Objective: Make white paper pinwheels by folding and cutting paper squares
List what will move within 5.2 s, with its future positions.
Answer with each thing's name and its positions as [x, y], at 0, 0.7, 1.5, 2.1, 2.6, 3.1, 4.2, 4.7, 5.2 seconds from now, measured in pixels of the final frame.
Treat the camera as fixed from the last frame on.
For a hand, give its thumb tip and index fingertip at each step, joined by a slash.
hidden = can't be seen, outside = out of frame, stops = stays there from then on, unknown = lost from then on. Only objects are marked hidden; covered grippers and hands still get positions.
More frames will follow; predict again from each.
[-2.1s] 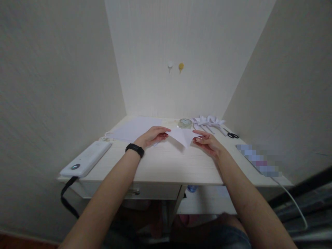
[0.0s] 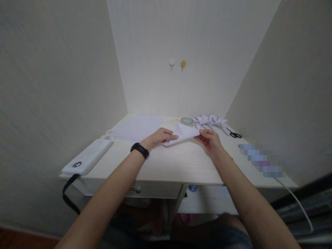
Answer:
folded white paper: [183, 134] [188, 138] [189, 131] [191, 130] [192, 130] [192, 131] [190, 131] [186, 124] [182, 124]
left hand: [179, 137]/[173, 141] [183, 134]/[178, 126] [180, 128]/[177, 126] [182, 130]/[180, 126] [183, 129]/[181, 126] [183, 128]/[182, 125] [181, 128]/[183, 125] [176, 123]/[177, 121] [175, 122]/[174, 118]
right hand: [199, 132]/[202, 131] [188, 136]/[192, 129] [184, 128]/[191, 123] [186, 128]/[194, 121] [186, 129]/[195, 120] [186, 129]/[194, 120] [199, 116]/[200, 119] [196, 107]/[197, 110] [189, 106]/[190, 108]

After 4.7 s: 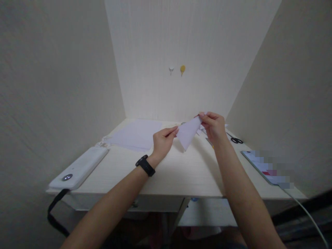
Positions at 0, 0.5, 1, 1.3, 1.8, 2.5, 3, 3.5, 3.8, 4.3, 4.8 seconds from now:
folded white paper: [188, 131] [183, 131] [180, 140] [179, 143] [179, 145] [179, 146] [179, 147] [180, 148] [180, 149] [178, 147] [177, 147]
right hand: [199, 114]/[199, 117] [191, 112]/[192, 114] [180, 120]/[182, 118] [181, 118]/[183, 118] [181, 118]/[183, 119] [183, 119]/[185, 119] [183, 120]/[185, 120] [184, 120]/[186, 121] [185, 119]/[187, 121] [178, 121]/[181, 127] [177, 123]/[179, 128]

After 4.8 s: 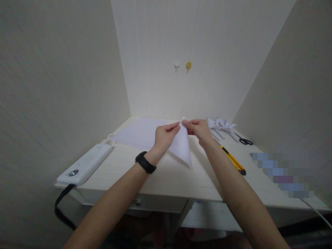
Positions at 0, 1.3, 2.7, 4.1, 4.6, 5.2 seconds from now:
folded white paper: [181, 146] [180, 146] [174, 140] [166, 138] [165, 136] [170, 132]
left hand: [181, 127]/[180, 123] [180, 131]/[179, 131] [172, 126]/[170, 126] [165, 124]/[163, 124] [163, 123]/[161, 123] [163, 121]/[162, 121]
right hand: [181, 121]/[184, 127] [180, 137]/[185, 140] [178, 143]/[182, 144] [179, 155]/[183, 156] [178, 155]/[182, 155] [184, 134]/[183, 133]

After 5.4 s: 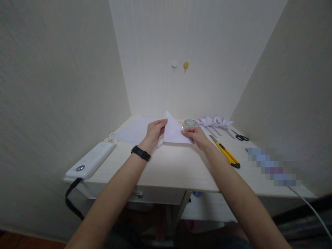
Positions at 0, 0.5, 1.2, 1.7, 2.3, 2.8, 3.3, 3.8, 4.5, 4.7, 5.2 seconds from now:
folded white paper: [175, 132] [171, 150] [166, 153] [166, 144] [185, 142] [180, 147] [176, 159] [178, 164] [175, 148] [182, 147] [190, 141]
left hand: [167, 119]/[167, 120] [174, 144]/[174, 143] [168, 148]/[169, 145] [166, 138]/[164, 138] [166, 149]/[166, 152] [179, 140]/[173, 147] [177, 151]/[173, 153] [179, 156]/[177, 156] [173, 141]/[169, 144] [176, 144]/[172, 147] [164, 140]/[165, 145]
right hand: [180, 133]/[181, 134] [177, 143]/[179, 146] [183, 149]/[182, 149] [176, 135]/[175, 132] [187, 129]/[189, 129] [179, 132]/[182, 133] [185, 142]/[183, 143] [185, 153]/[184, 154] [180, 133]/[179, 133] [183, 133]/[184, 131] [191, 130]/[193, 128]

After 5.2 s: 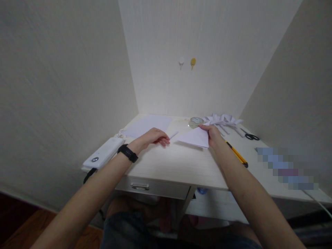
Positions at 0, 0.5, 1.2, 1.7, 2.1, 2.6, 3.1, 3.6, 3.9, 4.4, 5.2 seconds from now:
folded white paper: [196, 138] [185, 131] [184, 126] [186, 130] [181, 126] [180, 129] [183, 131] [191, 134] [195, 132] [196, 133] [189, 140]
left hand: [170, 137]/[170, 141] [183, 129]/[181, 133] [185, 138]/[178, 122] [182, 132]/[181, 127] [174, 124]/[174, 126] [176, 127]/[175, 125] [176, 130]/[177, 126] [177, 124]/[176, 120] [183, 134]/[180, 134] [182, 135]/[180, 136] [182, 145]/[181, 140]
right hand: [197, 127]/[199, 126] [191, 127]/[192, 129] [189, 129]/[192, 131] [189, 125]/[195, 131] [189, 128]/[196, 129] [188, 132]/[191, 129] [195, 136]/[196, 125] [198, 136]/[198, 135] [205, 137]/[209, 137] [206, 138]/[212, 137] [191, 156]/[193, 142]

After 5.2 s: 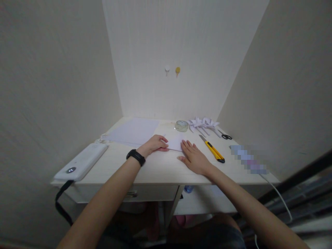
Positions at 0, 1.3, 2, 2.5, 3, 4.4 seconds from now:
folded white paper: [176, 143] [178, 149] [176, 153] [180, 156] [186, 167] [179, 157]
yellow utility knife: [213, 149] [213, 149] [213, 149] [213, 149] [211, 147] [207, 164]
left hand: [170, 148]/[168, 143] [171, 161]/[173, 153] [161, 163]/[163, 155] [174, 147]/[171, 140] [187, 159]/[192, 150] [177, 154]/[178, 146]
right hand: [179, 158]/[180, 144] [188, 165]/[185, 155] [198, 165]/[195, 158] [203, 156]/[203, 149] [206, 146]/[208, 145] [209, 166]/[201, 162]

